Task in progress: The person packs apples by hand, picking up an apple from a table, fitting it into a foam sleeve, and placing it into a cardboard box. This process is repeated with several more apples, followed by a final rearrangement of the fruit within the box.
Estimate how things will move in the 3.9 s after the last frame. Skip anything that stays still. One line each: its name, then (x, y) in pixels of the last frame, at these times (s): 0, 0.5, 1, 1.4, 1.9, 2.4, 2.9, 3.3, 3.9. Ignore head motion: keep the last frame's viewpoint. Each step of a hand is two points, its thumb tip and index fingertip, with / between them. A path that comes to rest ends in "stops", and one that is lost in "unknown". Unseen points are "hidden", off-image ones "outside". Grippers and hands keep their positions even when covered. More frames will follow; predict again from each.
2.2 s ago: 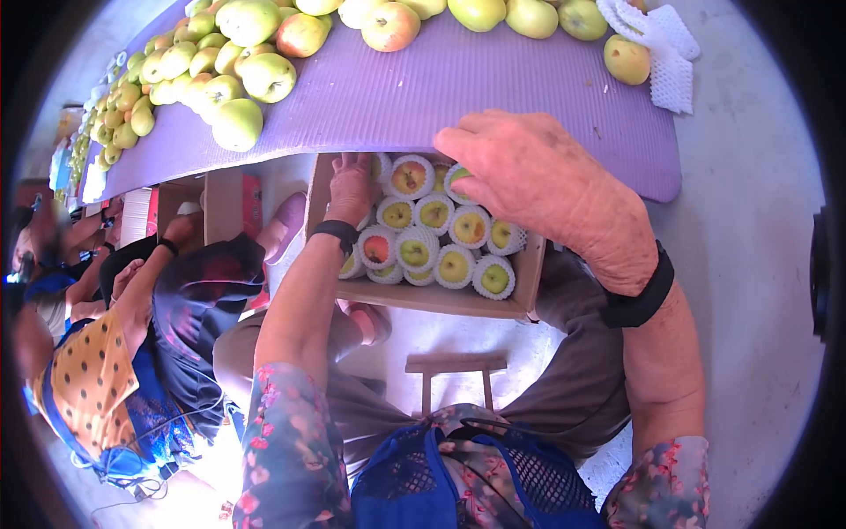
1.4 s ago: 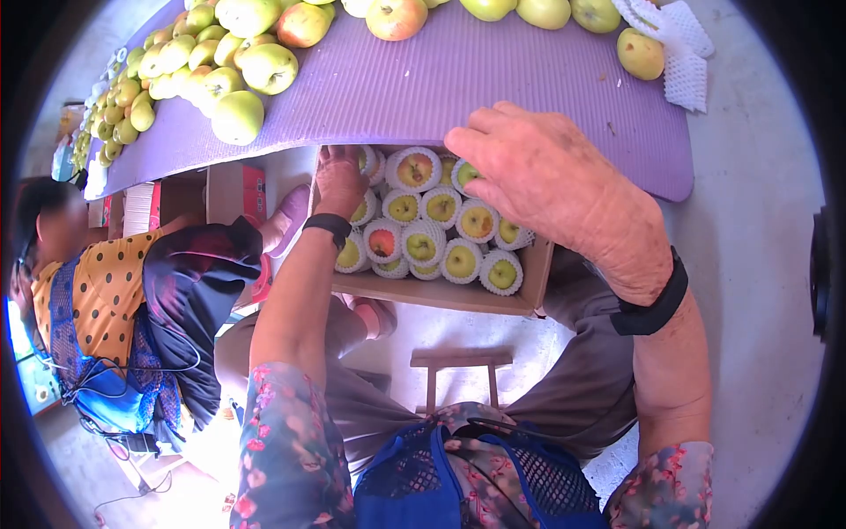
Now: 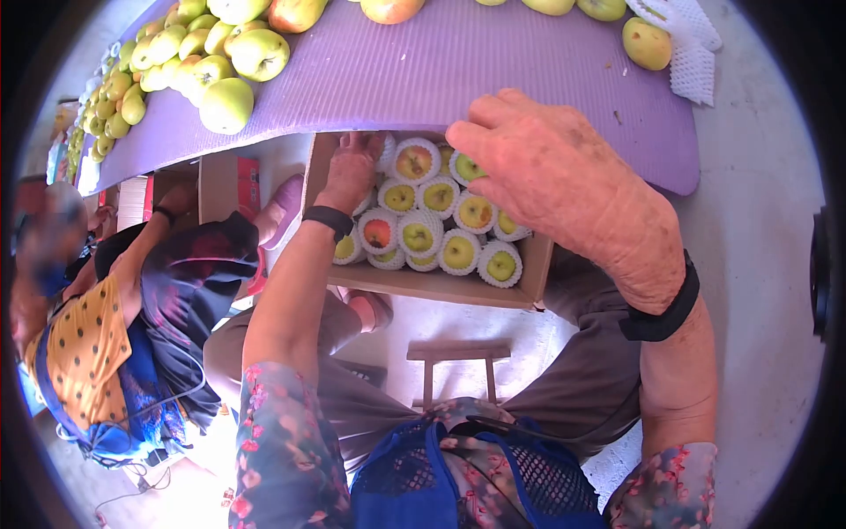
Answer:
yellow-green apple in foam sleeve: (378, 149) (374, 146) (360, 150) (361, 150) (357, 151) (357, 152) (360, 150) (360, 151) (374, 156)
left hand: (363, 162)/(384, 128) (376, 159)/(387, 133) (397, 158)/(408, 134) (404, 160)/(415, 137) (406, 157)/(411, 129) (403, 162)/(414, 133) (403, 173)/(414, 131) (406, 178)/(414, 135) (393, 175)/(361, 138)
right hand: (488, 179)/(477, 146) (495, 186)/(487, 152) (503, 173)/(502, 142) (496, 168)/(493, 139) (468, 165)/(457, 131) (461, 207)/(454, 173) (416, 180)/(435, 132) (410, 177)/(427, 129) (415, 176)/(434, 126)

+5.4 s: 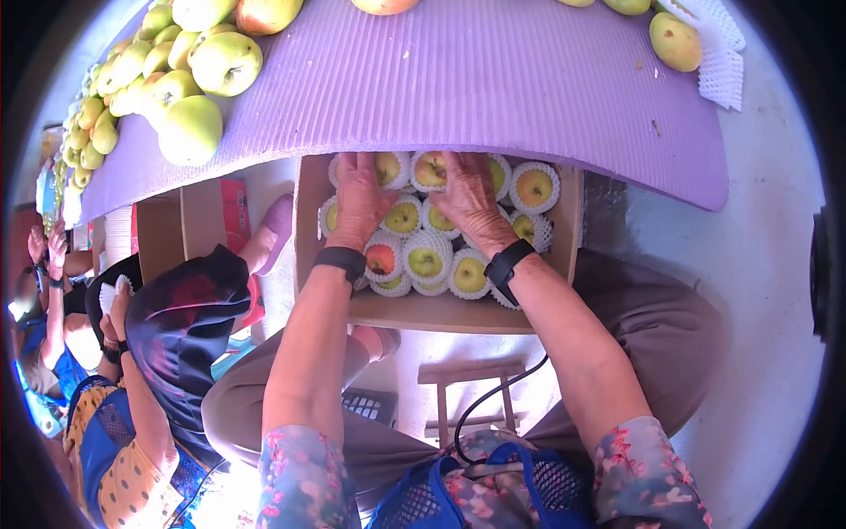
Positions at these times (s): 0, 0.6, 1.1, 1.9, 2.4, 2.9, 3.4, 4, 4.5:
left hand: (395, 190)/(371, 135) (392, 195)/(364, 143) (389, 188)/(374, 140) (388, 187)/(362, 141) (387, 187)/(358, 138) (388, 191)/(359, 142) (358, 195)/(347, 152) (368, 221)/(346, 195) (377, 184)/(354, 142)
right hand: (436, 190)/(440, 135) (431, 198)/(439, 135) (430, 191)/(437, 136) (431, 190)/(430, 138) (424, 186)/(432, 135) (419, 195)/(426, 141) (432, 187)/(433, 139) (487, 307)/(465, 265) (498, 320)/(485, 300)

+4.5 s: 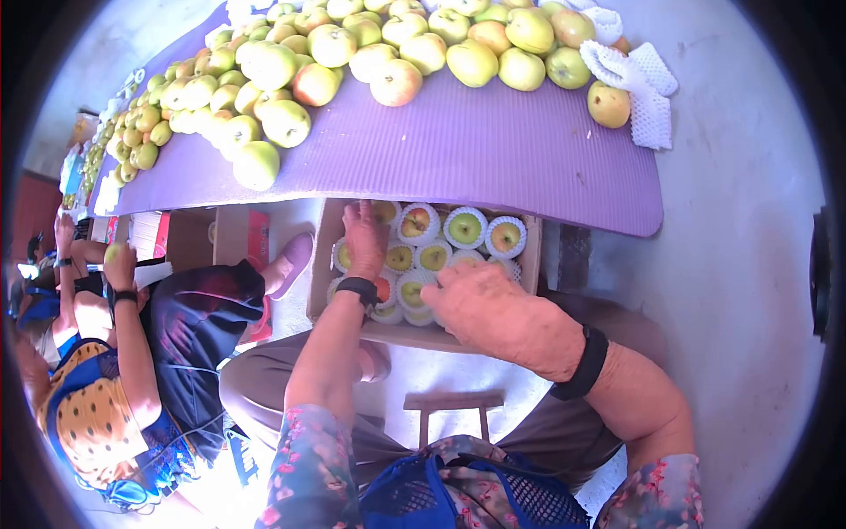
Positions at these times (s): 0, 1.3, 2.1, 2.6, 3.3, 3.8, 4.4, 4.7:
red-blushed yellow apple: (395, 82) (395, 82) (395, 82) (395, 82) (396, 86) (380, 88) (391, 161) (410, 172)
left hand: (382, 228)/(367, 194) (386, 239)/(362, 199) (394, 258)/(371, 261) (365, 155)/(376, 168) (281, 126)/(308, 122) (328, 154)/(304, 95) (408, 174)/(392, 137) (388, 143)/(411, 159)
right hand: (453, 314)/(444, 300) (440, 349)/(438, 335) (420, 335)/(400, 300) (401, 276)/(391, 252) (402, 98)/(368, 75) (356, 115)/(367, 63) (412, 165)/(432, 142) (546, 140)/(556, 116)

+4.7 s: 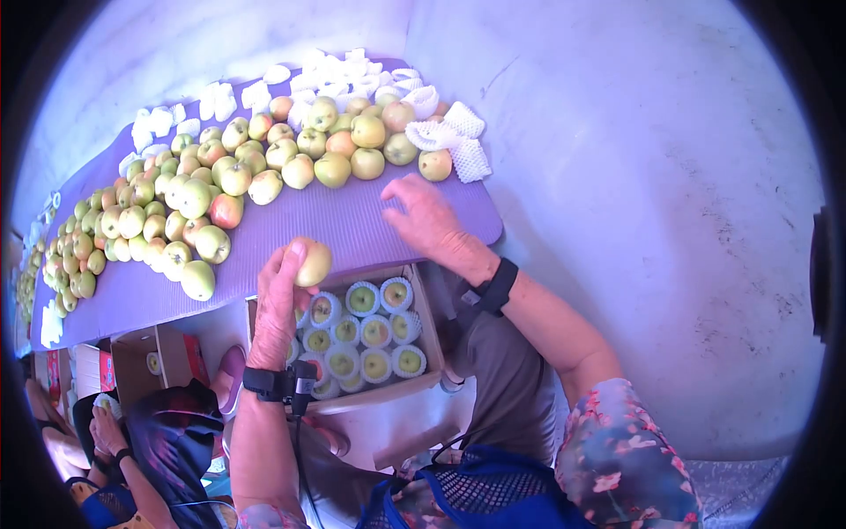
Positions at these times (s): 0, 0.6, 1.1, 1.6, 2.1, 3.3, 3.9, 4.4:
red-blushed yellow apple: (309, 262) (323, 263) (321, 250) (307, 238) (305, 248) (297, 252) (295, 247) (295, 242)
white foam net sleeve: (430, 135) (423, 132) (430, 131) (346, 227) (311, 221) (295, 228) (299, 231) (279, 233)
left hand: (295, 243)/(309, 251) (317, 250)/(323, 249) (324, 265)/(305, 228) (301, 254)/(295, 221) (293, 246)/(290, 226) (303, 259)/(282, 240) (295, 256)/(277, 244) (271, 261)/(262, 247)
right hand: (388, 211)/(391, 193) (424, 142)/(436, 126) (440, 132)/(445, 129) (352, 218)/(348, 210) (322, 236)/(323, 224) (320, 237)/(319, 225) (296, 276)/(294, 232) (294, 250)/(289, 223)

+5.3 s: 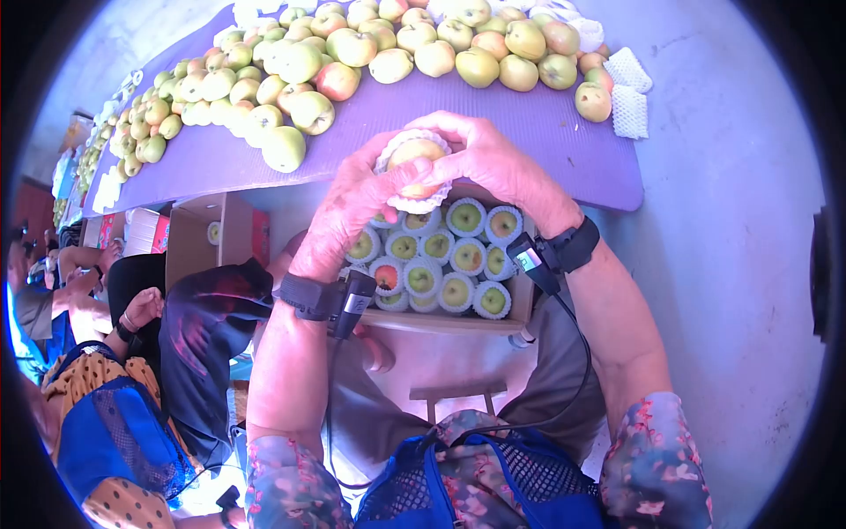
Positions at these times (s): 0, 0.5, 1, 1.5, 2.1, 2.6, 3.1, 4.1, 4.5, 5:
red-blushed yellow apple: (415, 167) (411, 150) (403, 146) (429, 138) (394, 149) (382, 155) (353, 187) (347, 201) (353, 200) (357, 208)
white foam net sleeve: (415, 172) (413, 152) (405, 146) (431, 139) (400, 155) (390, 153) (361, 186) (351, 201) (358, 199) (359, 205)
left hand: (423, 161)/(415, 144) (415, 148)/(402, 127) (403, 142)/(400, 133) (399, 125)/(408, 130) (402, 157)/(378, 127) (414, 182)/(373, 127) (372, 211)/(345, 167) (359, 216)/(328, 188) (366, 214)/(337, 189) (374, 213)/(343, 209)
right hand: (423, 174)/(407, 137) (451, 135)/(436, 121) (459, 157)/(445, 80) (419, 185)/(433, 94) (395, 194)/(391, 114) (383, 189)/(381, 111) (405, 214)/(400, 161) (378, 220)/(366, 210) (391, 215)/(376, 205) (396, 207)/(372, 190)

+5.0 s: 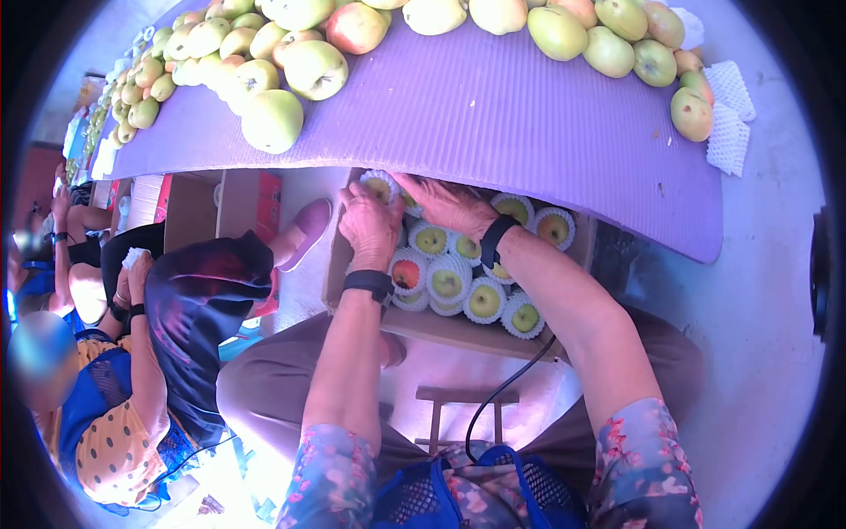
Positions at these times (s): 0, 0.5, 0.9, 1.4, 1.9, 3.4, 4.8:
red-blushed yellow apple: (377, 190) (375, 184) (376, 183) (379, 182) (375, 184) (376, 276) hidden
white foam net sleeve: (379, 186) (379, 184) (379, 182) (382, 181) (379, 182) (376, 278) hidden
left hand: (398, 198)/(360, 190) (397, 193)/(358, 175) (398, 194)/(358, 173) (398, 195)/(360, 168) (396, 198)/(377, 169) (257, 128)/(286, 107) (497, 135)/(501, 132)
right hand: (426, 195)/(397, 171) (426, 199)/(396, 168) (426, 207)/(407, 191) (428, 207)/(409, 192) (439, 220)/(407, 196) (691, 160)/(709, 118) (733, 166)/(752, 142)

